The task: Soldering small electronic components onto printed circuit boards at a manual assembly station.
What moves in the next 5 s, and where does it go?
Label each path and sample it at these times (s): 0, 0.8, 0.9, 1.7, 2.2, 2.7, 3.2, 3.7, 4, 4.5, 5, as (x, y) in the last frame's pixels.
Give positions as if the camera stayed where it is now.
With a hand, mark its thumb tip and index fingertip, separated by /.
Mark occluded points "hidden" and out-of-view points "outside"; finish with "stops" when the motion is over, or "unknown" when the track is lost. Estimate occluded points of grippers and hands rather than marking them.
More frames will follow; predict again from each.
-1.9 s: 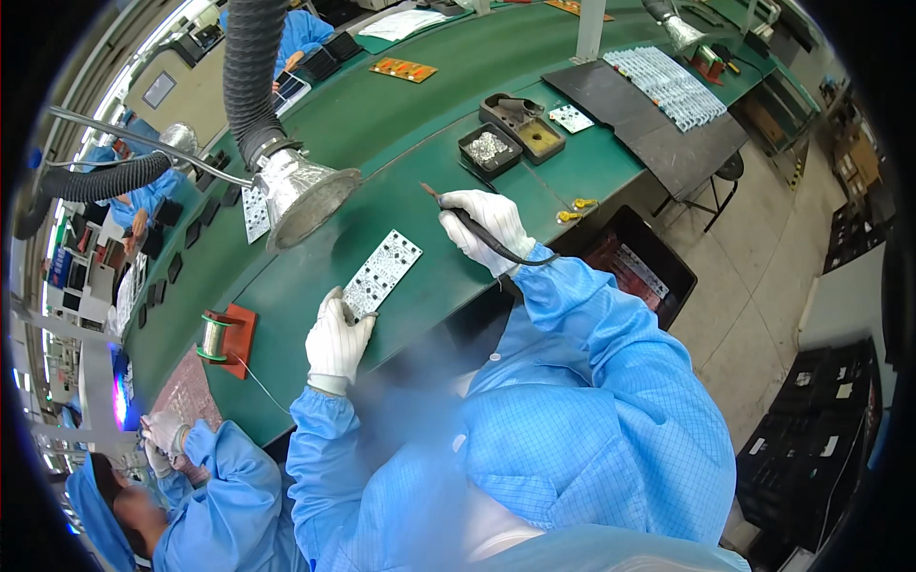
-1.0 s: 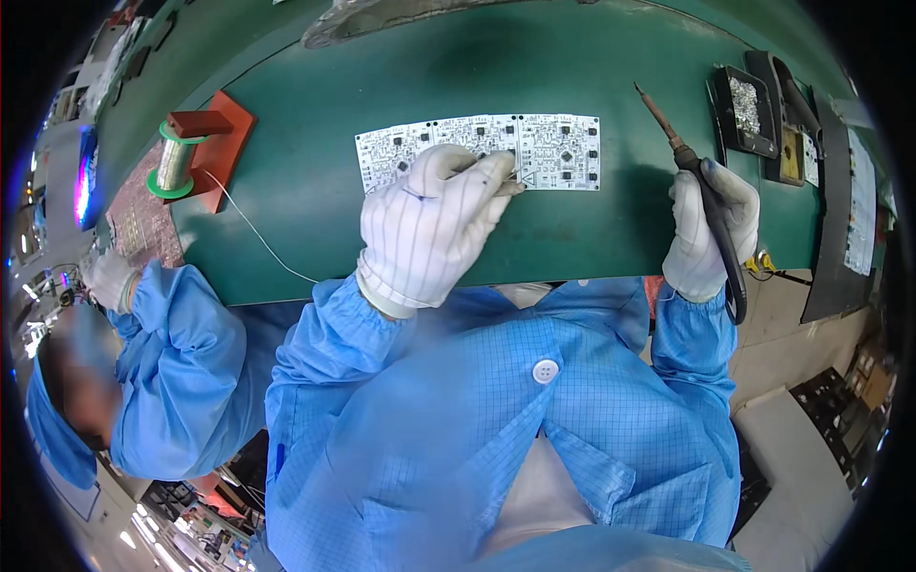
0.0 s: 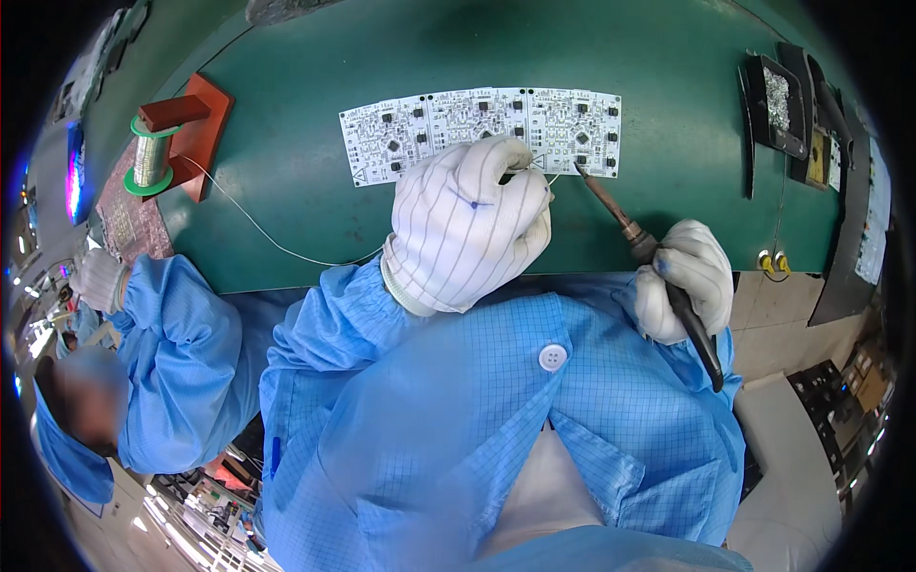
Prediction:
soldering iron with black handle: (657, 263) (643, 264) (639, 265) (637, 250) (807, 232) (685, 241) (688, 242) (694, 241) (807, 221) (622, 243) (618, 237)
white circuit board panel with orange back: (481, 129) (481, 129) (481, 129) (481, 129) (481, 129) (481, 129) (481, 129) (481, 129) (517, 126) stops
thin silver solder wire: (293, 255) (294, 259) (291, 260) (295, 262) (316, 242) (298, 238) (305, 228) (304, 233) (257, 265) (264, 266) (267, 263)
left hand: (518, 196)/(531, 184) (527, 184)/(531, 178) (525, 180)/(529, 176) (527, 168)/(529, 163) (573, 168)/(573, 165) (544, 146)/(548, 144) (563, 164)/(561, 154) (555, 158)/(554, 147) (459, 157)/(456, 148) (470, 173)/(471, 176) (477, 167)/(476, 167)
right hand: (637, 266)/(663, 259) (625, 252)/(646, 251) (622, 252)/(643, 255) (619, 240)/(638, 240) (793, 219)/(806, 214) (671, 235)/(692, 231) (672, 238)/(693, 231) (684, 235)/(706, 231) (799, 219)/(810, 216) (606, 245)/(627, 231) (599, 239)/(617, 220)

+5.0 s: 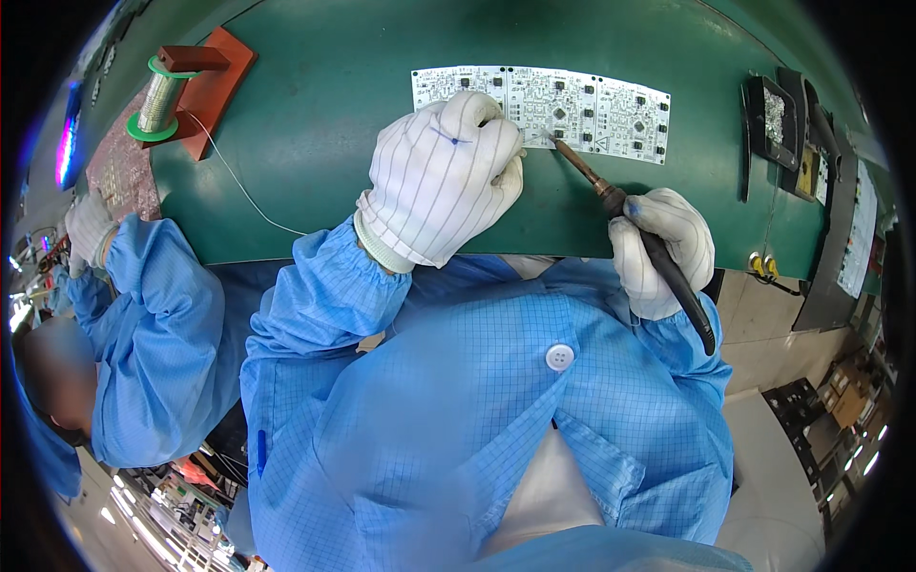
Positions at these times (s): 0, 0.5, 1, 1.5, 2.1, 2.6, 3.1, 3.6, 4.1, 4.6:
soldering iron with black handle: (631, 223) (618, 231) (626, 232) (643, 239) (636, 243) (792, 213) (739, 170) (733, 165) (585, 229) (576, 224)
white circuit board panel with orange back: (545, 107) (545, 107) (545, 107) (545, 107) (545, 107) (545, 107) (545, 107) (566, 114) stops
thin silver solder wire: (270, 222) (268, 223) (264, 221) (287, 215) (285, 211) (282, 211) (243, 227) (242, 229) (244, 244) (251, 241)
left hand: (499, 147)/(501, 144) (496, 151)/(499, 146) (492, 155)/(496, 146) (524, 159)/(529, 157) (522, 155)/(526, 153) (522, 156)/(530, 150) (416, 112)/(407, 107) (431, 121)/(430, 108) (444, 165)/(448, 156) (449, 166)/(449, 155)
right hand: (611, 225)/(632, 206) (602, 240)/(620, 227) (613, 238)/(631, 222) (624, 246)/(642, 232) (623, 248)/(639, 235) (793, 213)/(802, 213) (737, 179)/(747, 164) (731, 175)/(743, 162) (568, 236)/(587, 218) (558, 231)/(575, 213)

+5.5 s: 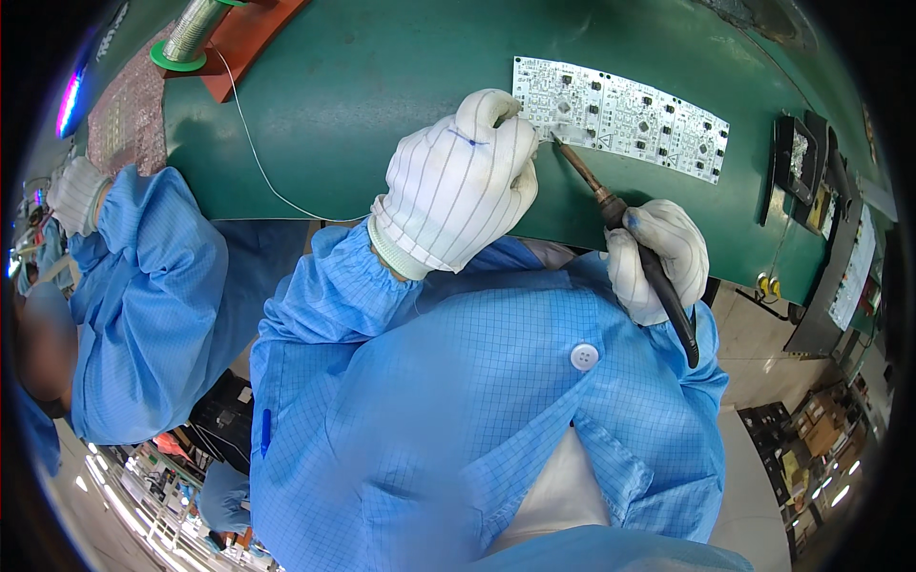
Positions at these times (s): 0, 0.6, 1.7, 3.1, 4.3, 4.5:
soldering iron with black handle: (628, 229) (629, 235) (803, 249) (766, 194) (757, 176) (758, 172)
thin silver solder wire: (282, 199) (280, 200) (268, 195) (287, 120) (287, 125) (285, 133)
left hand: (514, 151)/(517, 137) (504, 151)/(507, 142) (469, 123)/(466, 116) (472, 49)/(463, 51) (500, 106)/(457, 62) (502, 108)/(460, 63)
right hand: (607, 232)/(632, 217) (602, 236)/(629, 223) (803, 240)/(811, 241) (745, 175)/(763, 161) (728, 169)/(751, 147) (726, 170)/(750, 148)

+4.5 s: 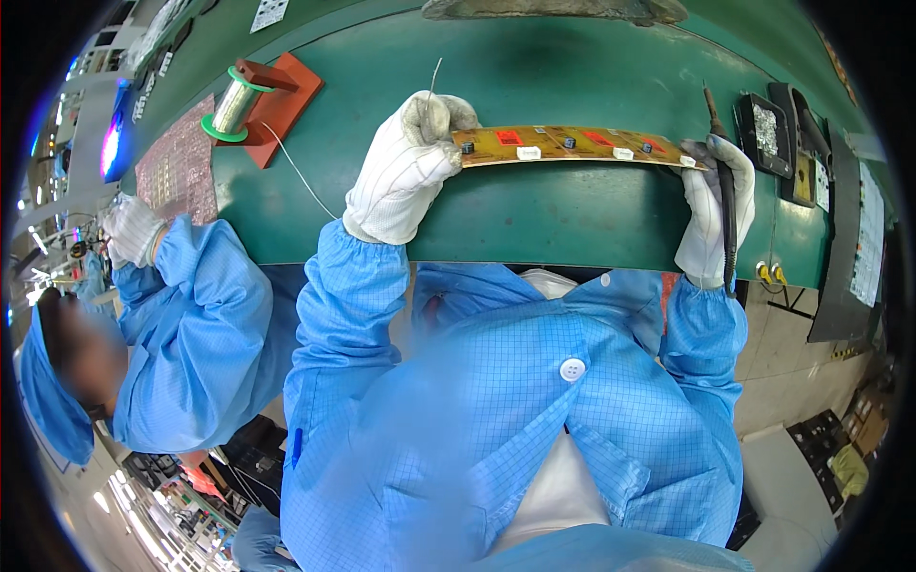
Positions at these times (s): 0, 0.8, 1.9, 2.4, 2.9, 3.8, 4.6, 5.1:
soldering iron with black handle: (721, 160) (726, 170) (788, 230) (771, 142) outside hidden (724, 174) (741, 181)
white circuit board panel with orange back: (575, 144) (580, 145) (299, 67) outside outside stops
white circuit board panel with orange back: hidden hidden outside outside outside (760, 36) (543, 160) (537, 161)
thin silver solder wire: (312, 193) (314, 188) (200, 94) (432, 39) (412, 117) (410, 117) (336, 230) (363, 211)
left hand: (455, 160)/(434, 130) (445, 100)/(462, 117) (241, 93)/(240, 114) outside outside/(402, 5) outside (542, 191)/(543, 178) (561, 186)/(558, 174)
right hand: (690, 168)/(710, 139) (701, 172)/(718, 148) (783, 215)/(792, 212) (763, 132)/(765, 109) outside unknown

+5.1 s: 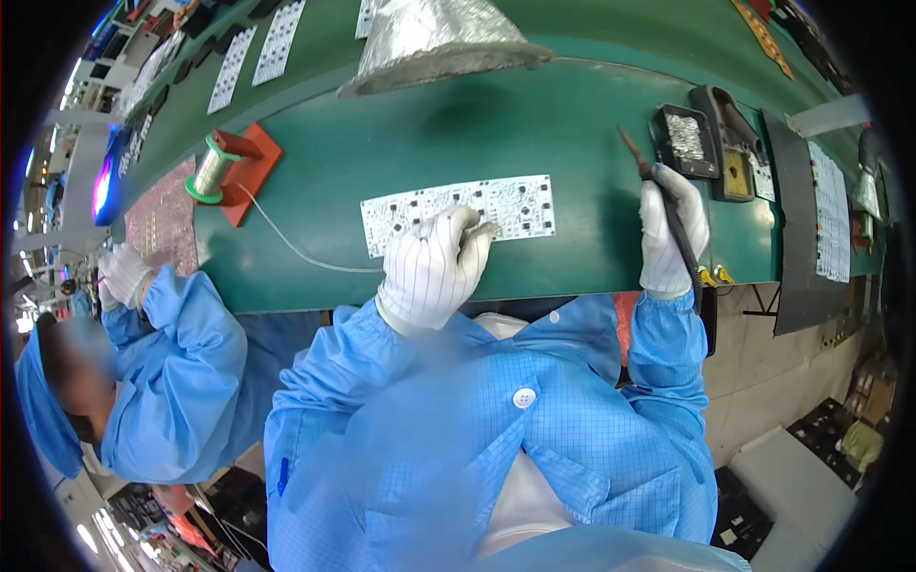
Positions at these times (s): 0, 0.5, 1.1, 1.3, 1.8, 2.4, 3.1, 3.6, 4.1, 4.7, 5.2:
soldering iron with black handle: (660, 192) (661, 192) (595, 286) (590, 286) (587, 283) (587, 290) (587, 290) (674, 262) (578, 307) (570, 290) (560, 304)
white circuit board panel with orange back: (458, 209) (457, 211) (457, 211) (457, 211) (457, 211) (457, 211) (457, 211) (454, 214) (491, 213) stops
thin silver solder wire: (312, 262) (314, 257) (318, 260) (318, 261) (318, 261) (321, 259) (320, 260) (280, 288) (312, 267) (337, 251) (320, 267)
left hand: (480, 228)/(473, 218) (478, 235)/(473, 228) (485, 251)/(482, 246) (490, 249)/(485, 244) (495, 251)/(488, 243) (496, 248)/(488, 239) (494, 251)/(486, 241) (424, 245)/(417, 238) (473, 253)/(465, 249) (502, 237)/(492, 234) (485, 248)/(474, 243)
right hand: (645, 187)/(655, 171) (648, 193)/(667, 184) (584, 283)/(599, 271) (575, 288)/(591, 277) (574, 286)/(590, 275) (573, 294)/(589, 282) (576, 293)/(589, 280) (668, 260)/(686, 253) (569, 303)/(582, 293) (562, 289)/(570, 278) (550, 302)/(558, 295)

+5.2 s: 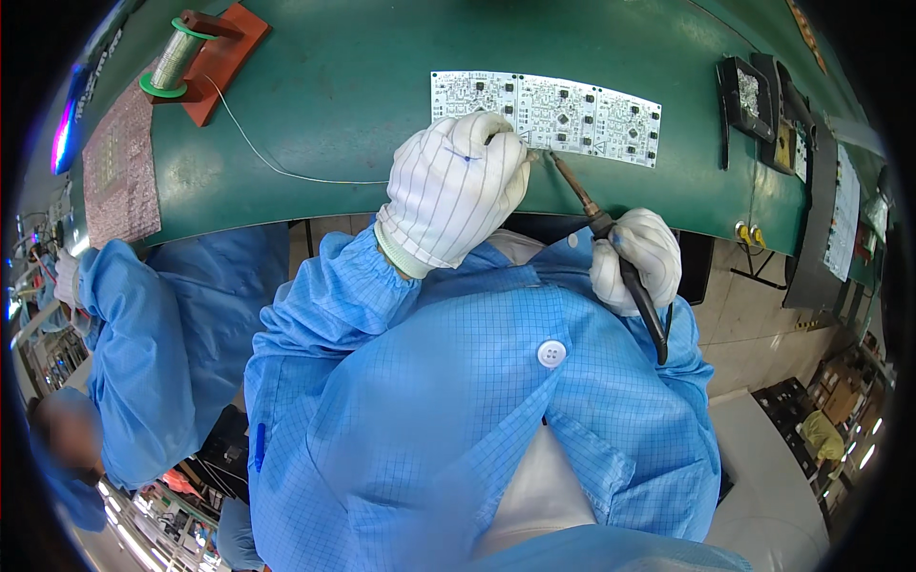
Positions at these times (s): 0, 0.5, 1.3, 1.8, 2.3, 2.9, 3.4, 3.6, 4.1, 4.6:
soldering iron with black handle: (611, 240) (615, 242) (708, 184) (580, 225) (570, 220) (563, 237) (767, 191) (729, 177) (728, 155) (738, 162)
white circuit board panel with orange back: (551, 114) (551, 114) (568, 118) (571, 118) (571, 118) (571, 118) (571, 118) (571, 118) (573, 102) (589, 105)
thin silver solder wire: (292, 176) (283, 181) (256, 195) (258, 194) (259, 197) (255, 199) (240, 207) (254, 190) (248, 140) (257, 133)
left hand: (518, 158)/(508, 150) (507, 152)/(502, 147) (455, 148)/(442, 140) (458, 167)/(453, 166) (463, 163)/(455, 163) (461, 165)/(453, 162) (423, 138)/(412, 133) (441, 131)/(429, 117) (409, 126)/(367, 124) (430, 139)/(374, 129)
right hand: (593, 235)/(618, 231) (602, 233)/(628, 227) (696, 187)/(719, 175) (560, 232)/(577, 217) (550, 225)/(566, 210) (546, 235)/(561, 226) (762, 174)/(771, 175) (716, 148)/(730, 134) (695, 149)/(722, 137) (704, 160)/(737, 149)

